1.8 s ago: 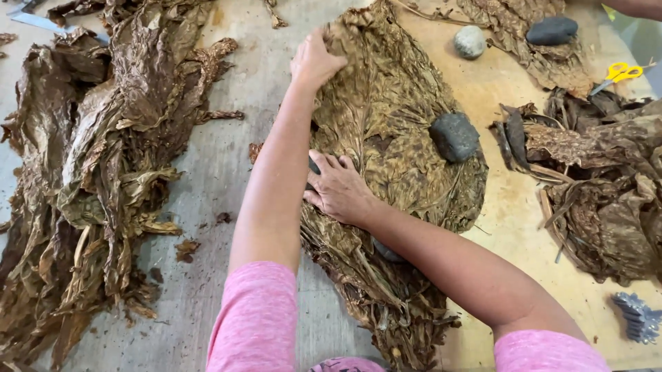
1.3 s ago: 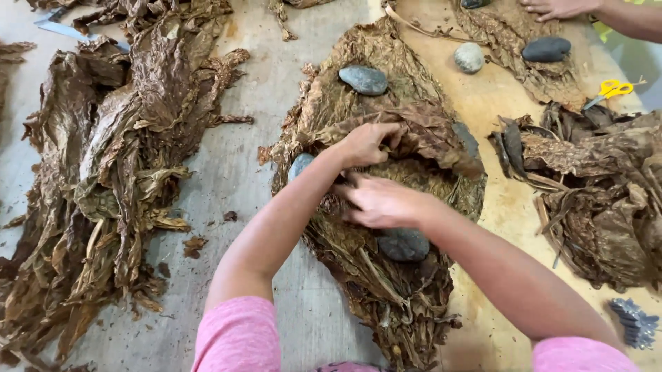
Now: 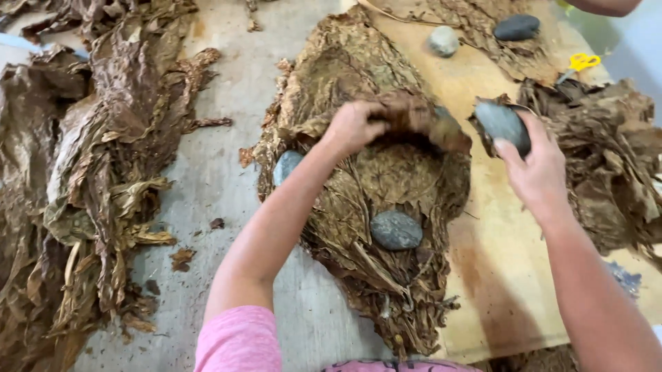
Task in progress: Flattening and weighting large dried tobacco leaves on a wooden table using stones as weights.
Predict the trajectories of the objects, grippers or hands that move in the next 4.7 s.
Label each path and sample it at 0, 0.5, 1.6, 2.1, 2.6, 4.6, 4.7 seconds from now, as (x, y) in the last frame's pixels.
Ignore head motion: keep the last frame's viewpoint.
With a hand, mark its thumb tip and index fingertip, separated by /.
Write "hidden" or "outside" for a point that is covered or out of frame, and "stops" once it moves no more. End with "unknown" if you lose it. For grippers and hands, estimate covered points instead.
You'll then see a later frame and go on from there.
large golden-brown tobacco leaf: (372, 145) (376, 117) (407, 118) (398, 118) (383, 123) (366, 133) (359, 132)
elongated blue-gray stone: (502, 126) (510, 187) stops
left hand: (382, 125)/(389, 108) (356, 12)/outside outside (364, 35)/(360, 38) (339, 77)/(329, 75) (276, 100)/(269, 97) (266, 94)/(263, 94)
right hand: (499, 141)/(517, 113) (492, 189)/(515, 152) outside outside outside unknown

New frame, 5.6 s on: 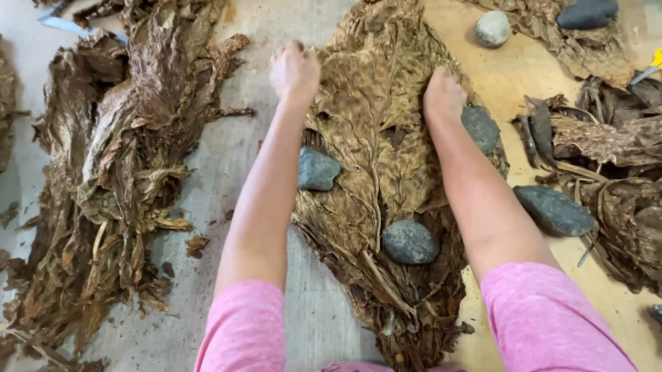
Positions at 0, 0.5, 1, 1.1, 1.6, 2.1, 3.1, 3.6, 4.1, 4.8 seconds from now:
large golden-brown tobacco leaf: (372, 139) (373, 134) (371, 141) (371, 143) (369, 144) (365, 144) (363, 128) (375, 134) (363, 138) (364, 144)
left hand: (307, 54)/(306, 53) (301, 44)/(303, 44) (292, 58)/(290, 64) (302, 44)/(296, 45) (348, 32)/(343, 28) (364, 23)/(367, 15) (315, 26)/(314, 24) (303, 46)/(291, 49) (280, 73)/(269, 82) (289, 96)/(271, 65)
right hand: (445, 86)/(440, 78) (431, 74)/(429, 64) (337, 101)/(352, 77) stops

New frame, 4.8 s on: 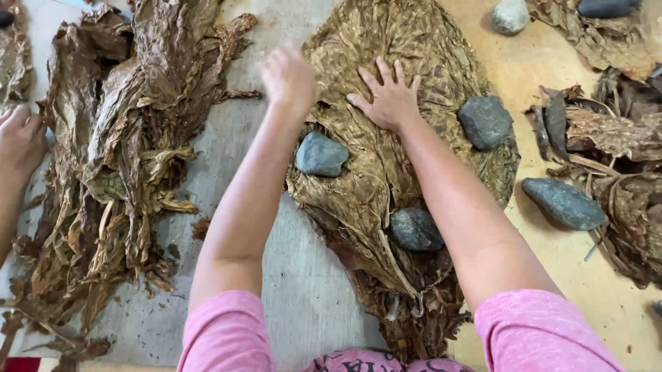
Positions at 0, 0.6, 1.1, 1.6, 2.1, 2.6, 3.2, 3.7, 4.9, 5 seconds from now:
elongated blue-gray stone: (563, 204) (563, 204) (563, 204) (563, 204) (546, 172) (391, 29) (396, 32) stops
left hand: (307, 79)/(290, 45) (392, 124)/(360, 68) (390, 125)/(358, 69) (399, 128)/(368, 73) (391, 129)/(359, 75) (387, 129)/(356, 75) (382, 117)/(348, 65) (173, 102)/(144, 90) (146, 114)/(130, 108) (133, 112)/(128, 110)
right hand: (348, 93)/(360, 66) (394, 34)/(395, 18) outside (548, 137)/(551, 110) (547, 193)/(553, 152) (382, 51)/(391, 17) (580, 126)/(568, 123) (591, 141)/(570, 140) stops

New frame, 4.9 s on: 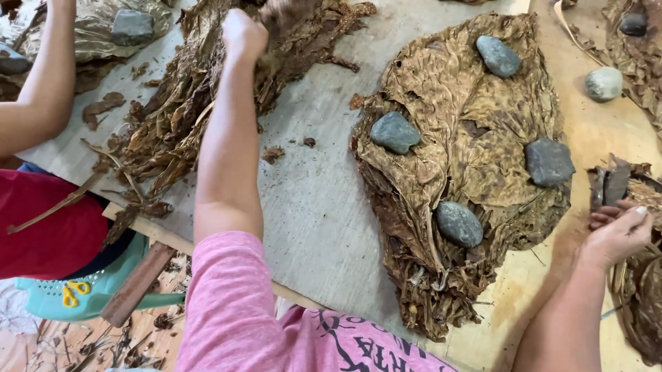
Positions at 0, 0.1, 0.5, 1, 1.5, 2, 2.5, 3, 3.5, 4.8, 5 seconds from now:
dark brown speckled tobacco leaf: hidden hidden hidden hidden hidden (299, 67) (288, 74) (293, 75) (301, 60) (382, 63) (389, 64)
left hand: (260, 42)/(250, 32) (255, 34)/(250, 32) (257, 61)/(258, 53) (267, 135)/(244, 130) (277, 82)/(277, 74) (237, 72)/(248, 80) (266, 81)/(258, 69) (275, 109)/(252, 93) (286, 66)/(280, 66) (324, 27)/(334, 40) (325, 27)/(333, 47)
right hand: (644, 210)/(623, 203) (644, 209)/(621, 202) (633, 211)/(613, 203) (630, 212)/(611, 205) (633, 207)/(612, 201) (628, 211)/(607, 202) (625, 210)/(607, 203) (623, 209)/(606, 202) (630, 206)/(608, 200) (420, 47)/(414, 42) (418, 46)/(411, 43)

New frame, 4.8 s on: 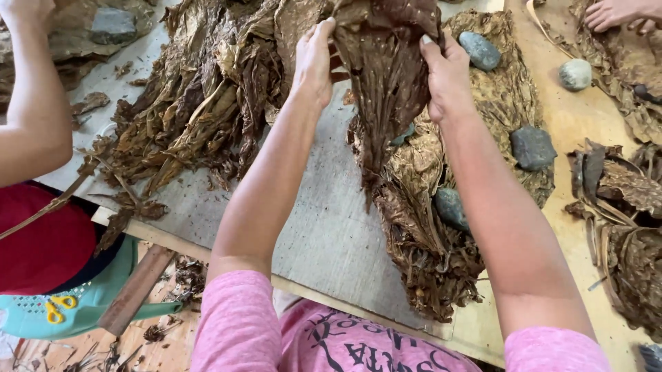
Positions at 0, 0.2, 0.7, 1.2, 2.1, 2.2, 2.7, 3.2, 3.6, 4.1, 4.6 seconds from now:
dark brown speckled tobacco leaf: (385, 57) (391, 58) (339, 115) (340, 113) (351, 102) (348, 103) (346, 97) (354, 89) (371, 77) (375, 75) (356, 81)
left hand: (329, 22)/(338, 35) (332, 22)/(338, 41) (341, 51)/(347, 41) (325, 115)/(320, 114) (353, 69)/(353, 75) (358, 75)/(350, 76) (339, 74)/(343, 68) (361, 80)/(335, 55) (329, 69)/(328, 65) (328, 69)/(325, 66) (352, 65)/(353, 68)
right hand: (422, 40)/(415, 35) (420, 39)/(413, 37) (353, 62)/(356, 66) (368, 93)/(367, 94) (340, 93)/(351, 86) (337, 101)/(349, 86) (356, 89)/(352, 83) (364, 60)/(367, 65) (411, 53)/(397, 50) (426, 46)/(432, 40) (373, 64)/(354, 66)

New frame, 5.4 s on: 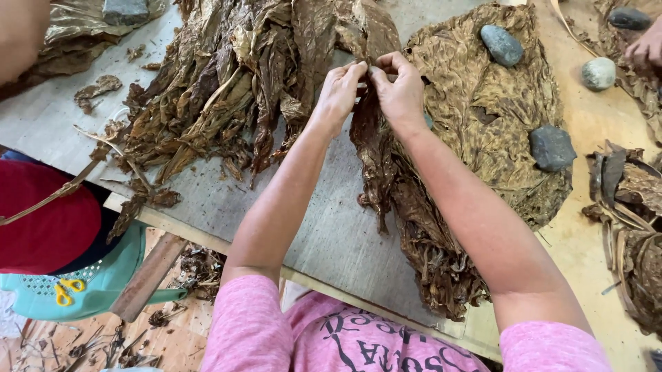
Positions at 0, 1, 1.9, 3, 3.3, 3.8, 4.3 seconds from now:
dark brown speckled tobacco leaf: (372, 77) (390, 53) (379, 67) (434, 48) (476, 35) (513, 34) (601, 52)
left hand: (362, 63)/(370, 80) (350, 44)/(355, 54) (265, 51)/(271, 56) (412, 40)/(371, 43) (461, 2)/outside outside (433, 19)/(427, 5)
right hand: (372, 69)/(371, 68) (436, 39)/(432, 40) (503, 56)/(491, 54) (503, 50)/(477, 61) (539, 15)/(530, 5) (610, 23)/(608, 25) outside

